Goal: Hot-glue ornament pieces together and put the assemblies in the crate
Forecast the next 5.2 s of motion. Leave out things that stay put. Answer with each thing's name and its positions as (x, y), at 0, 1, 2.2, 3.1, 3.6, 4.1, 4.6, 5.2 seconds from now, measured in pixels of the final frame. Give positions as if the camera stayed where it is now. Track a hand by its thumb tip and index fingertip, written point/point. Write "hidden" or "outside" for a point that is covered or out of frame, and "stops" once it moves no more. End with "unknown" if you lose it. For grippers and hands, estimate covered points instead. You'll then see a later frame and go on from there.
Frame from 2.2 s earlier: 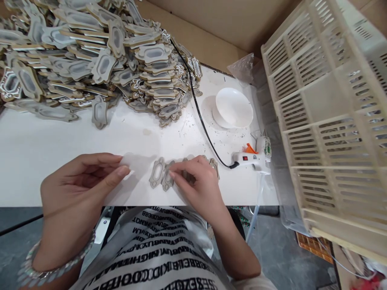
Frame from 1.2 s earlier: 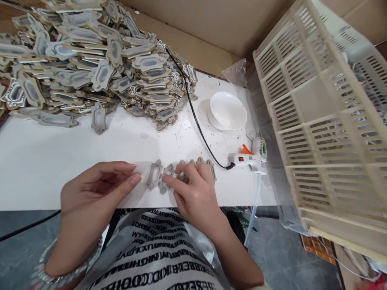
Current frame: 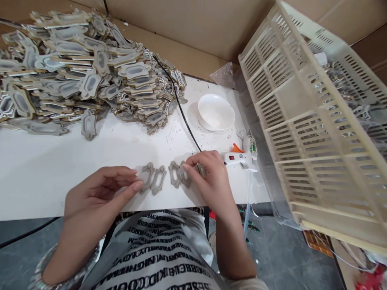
translucent plastic inserts: (142, 177) (137, 176) (157, 183) (149, 180) (175, 192) (160, 181) (136, 172) (135, 173)
left hand: (140, 181)/(134, 175) (135, 180)/(129, 172) (154, 187)/(149, 181) (146, 185)/(140, 178) (169, 195)/(166, 190) (155, 186)/(153, 180) (133, 177)/(125, 166) (132, 178)/(123, 169)
right hand: (184, 164)/(183, 171) (180, 173)/(178, 171) (194, 168)/(189, 170) (189, 169)/(184, 164) (179, 188)/(180, 192) (210, 166)/(205, 171) (208, 163)/(205, 172) (197, 163)/(198, 169)

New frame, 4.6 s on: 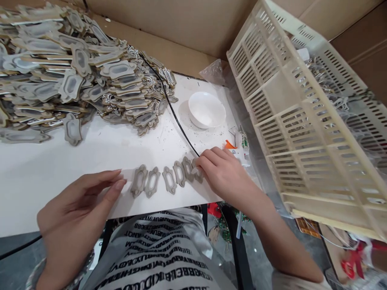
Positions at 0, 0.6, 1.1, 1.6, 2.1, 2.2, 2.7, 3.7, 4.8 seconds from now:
white hot glue gun: (238, 154) (238, 154) (238, 154) (238, 154) (238, 154) (238, 154) (238, 154) (244, 153) (310, 148)
translucent plastic inserts: (128, 176) (127, 178) (168, 194) hidden hidden hidden hidden hidden hidden
left hand: (124, 182)/(115, 172) (123, 183)/(113, 175) (154, 196)/(152, 191) (196, 196)/(199, 193) (199, 193)/(200, 183) (198, 193)/(200, 183) (197, 191)/(200, 181) (214, 173)/(220, 164) (266, 157)/(268, 151)
right hand: (201, 162)/(199, 171) (191, 163)/(193, 168) (181, 187)/(181, 186) (215, 165)/(213, 171) (202, 164)/(201, 169) (201, 164)/(200, 169) (198, 166)/(198, 166) (261, 181)/(256, 181) (274, 150)/(251, 134)

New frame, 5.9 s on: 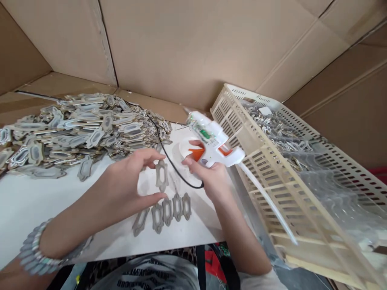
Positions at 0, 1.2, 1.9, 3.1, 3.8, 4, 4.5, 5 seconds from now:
white hot glue gun: (213, 143) (198, 170) (188, 180) (192, 174) (199, 168) (205, 167) (198, 174) (200, 168)
gray ornament frame: (161, 176) (142, 137) (136, 133) (137, 135) (139, 137) (144, 144) (149, 151) (149, 151)
left hand: (160, 189)/(157, 159) (147, 138)/(138, 130) (139, 134)/(134, 128) (140, 137)/(139, 129) (141, 139)/(138, 129) (145, 144)/(145, 135) (153, 151)/(153, 145) (151, 150)/(153, 144)
right hand: (185, 160)/(190, 146) (178, 173)/(184, 173) (176, 179)/(177, 186) (176, 180)/(183, 182) (180, 171)/(186, 178) (183, 170)/(188, 175) (181, 179)/(186, 181) (179, 177)/(184, 177)

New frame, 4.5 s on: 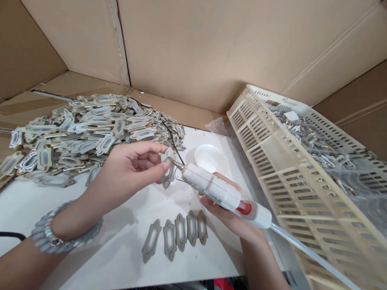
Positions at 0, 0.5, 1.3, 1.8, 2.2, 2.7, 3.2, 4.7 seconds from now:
white hot glue gun: (221, 193) (224, 186) (222, 190) (222, 188) (225, 186) (253, 170) (246, 168) (253, 168)
gray ornament frame: (167, 168) (168, 168) (168, 169) (167, 169) (167, 170) (147, 138) (129, 113) hidden
left hand: (172, 167)/(171, 157) (170, 166)/(172, 157) (171, 166)/(169, 157) (171, 166)/(170, 155) (171, 167)/(172, 161) (148, 137)/(143, 126) (128, 108)/(122, 100) (138, 233)/(155, 231)
right hand: (201, 199)/(209, 203) (200, 197)/(204, 196) (199, 195)/(204, 203) (199, 196)/(201, 195) (201, 194)/(212, 199) (221, 177)/(223, 181) (219, 178)/(220, 181) (225, 175)/(227, 176)

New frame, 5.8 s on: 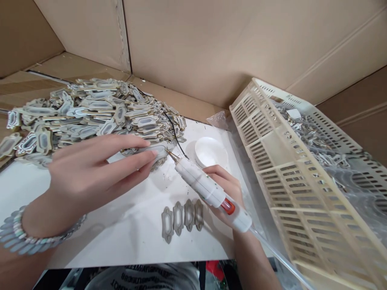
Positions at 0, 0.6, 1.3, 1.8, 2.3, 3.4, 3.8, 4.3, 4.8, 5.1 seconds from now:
white hot glue gun: (209, 192) (208, 191) (232, 173) (230, 172) hidden (205, 197) (205, 197) (206, 195) stops
gray ornament frame: (151, 155) (149, 155) (173, 172) (204, 197) (198, 205) (157, 159) stops
left hand: (141, 161)/(148, 157) (145, 170)/(151, 165) (166, 175)/(167, 164) (189, 188)/(181, 177) (183, 197)/(196, 182) (155, 165)/(144, 154) stops
right hand: (202, 187)/(197, 192) (202, 186)/(197, 192) (197, 182)/(198, 179) (201, 199)/(189, 179) unknown

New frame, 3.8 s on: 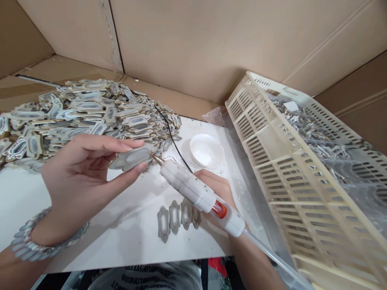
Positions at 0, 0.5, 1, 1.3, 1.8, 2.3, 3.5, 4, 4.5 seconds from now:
white hot glue gun: (198, 195) (200, 193) (200, 192) (201, 192) (202, 190) (218, 171) (231, 162) (228, 160) (215, 175)
gray ornament frame: (133, 158) (134, 157) (134, 157) (134, 157) (131, 155) (124, 132) hidden hidden hidden
gray ornament frame: (163, 224) (163, 224) (163, 224) (163, 224) (163, 224) (163, 224) (165, 223) (161, 197) (146, 155)
left hand: (142, 165)/(130, 155) (144, 165)/(130, 153) (144, 164)/(129, 153) (144, 163)/(128, 153) (145, 162)/(124, 152) (134, 135)/(115, 121) (156, 231)/(173, 216) (157, 198)/(165, 194) (144, 159)/(147, 161)
right hand: (192, 190)/(191, 200) (190, 190)/(192, 201) (188, 190)/(191, 201) (189, 190)/(189, 200) (188, 189)/(192, 197) (196, 175)/(209, 187) (207, 168)/(211, 178) (205, 168)/(211, 179) (195, 177)/(208, 187)

